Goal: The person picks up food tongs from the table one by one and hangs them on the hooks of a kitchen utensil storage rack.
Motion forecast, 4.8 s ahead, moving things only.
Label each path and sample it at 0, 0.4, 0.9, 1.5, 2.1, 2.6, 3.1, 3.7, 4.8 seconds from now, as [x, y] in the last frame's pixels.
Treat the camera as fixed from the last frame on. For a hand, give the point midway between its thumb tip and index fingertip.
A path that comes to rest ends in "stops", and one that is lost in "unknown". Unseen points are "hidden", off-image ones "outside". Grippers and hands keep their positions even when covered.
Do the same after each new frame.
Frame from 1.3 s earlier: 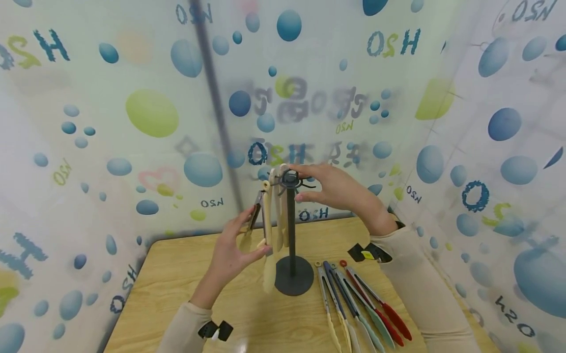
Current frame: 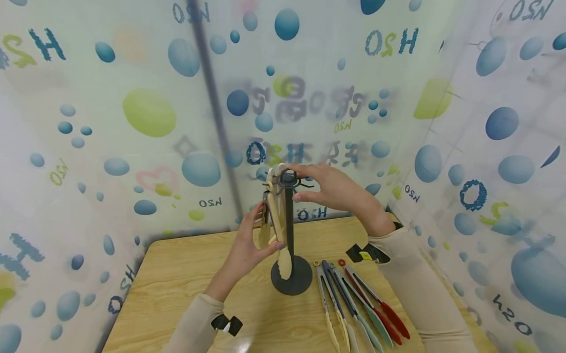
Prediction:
left hand: [267, 223] [266, 221] [264, 218] [273, 180] [286, 176] stops
right hand: [286, 182] [286, 182] [286, 182] [286, 180] [290, 178] [290, 176] [292, 176] [292, 177] [350, 252]

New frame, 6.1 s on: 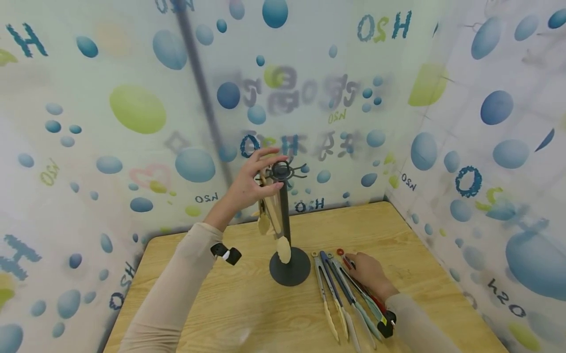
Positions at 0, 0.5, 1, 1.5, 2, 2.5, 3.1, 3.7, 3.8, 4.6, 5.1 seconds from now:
red tongs: [370, 287] [369, 279] [368, 263] [359, 237] [345, 218] [329, 200] [319, 193] [312, 197] [311, 198] [298, 203] [295, 202]
right hand: [344, 263] [347, 254] [347, 238] [341, 213] [328, 196] [315, 178] [305, 172] [300, 175] [299, 178] [293, 181] [291, 181]

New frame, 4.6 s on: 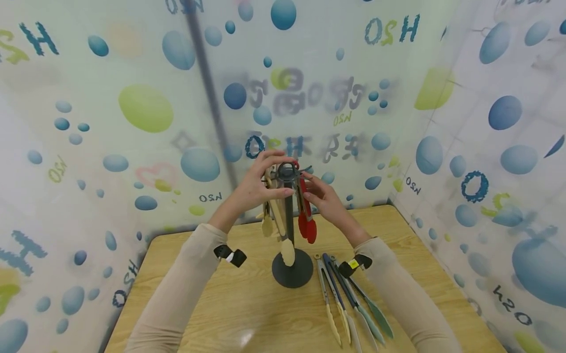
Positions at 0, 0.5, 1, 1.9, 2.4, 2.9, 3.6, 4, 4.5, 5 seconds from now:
right hand: [298, 182] [296, 182] [294, 182] [325, 224] [342, 269] [341, 274] [339, 275] [339, 276] [340, 274] [343, 273]

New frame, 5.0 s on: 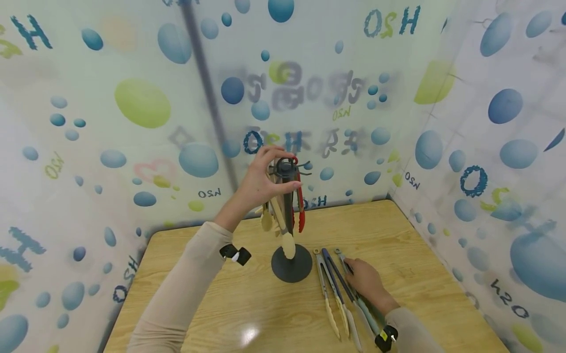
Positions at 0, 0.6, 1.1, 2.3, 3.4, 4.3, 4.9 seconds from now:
mint green tongs: [362, 294] [361, 288] [360, 265] [330, 207] [310, 209] [304, 204] [304, 204]
right hand: [342, 268] [343, 262] [341, 235] [318, 188] [305, 190] stops

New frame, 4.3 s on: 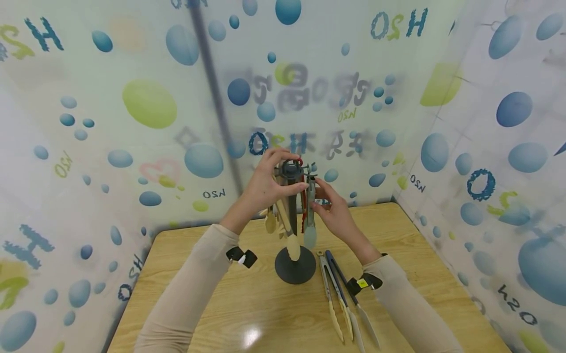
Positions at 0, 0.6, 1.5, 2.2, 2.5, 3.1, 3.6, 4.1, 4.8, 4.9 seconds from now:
blue-handled tongs: [348, 295] [348, 295] [348, 295] [347, 297] [347, 297] [346, 297] [346, 296] [348, 294] [358, 280] [360, 278]
right hand: [308, 190] [308, 190] [310, 195] [323, 266] [321, 275] [323, 273] [335, 273] [338, 270] [347, 247] [348, 242]

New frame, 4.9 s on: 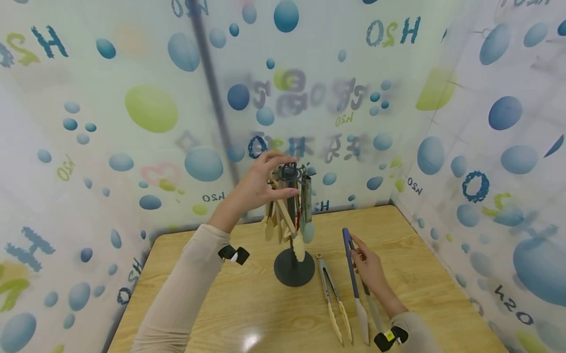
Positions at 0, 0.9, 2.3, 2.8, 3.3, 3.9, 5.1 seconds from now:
blue-handled tongs: [358, 278] [354, 234] [317, 210] [314, 209] [312, 209] [311, 209] [305, 201]
right hand: [346, 244] [342, 200] [309, 184] [307, 188] [306, 193] [305, 196] [317, 222]

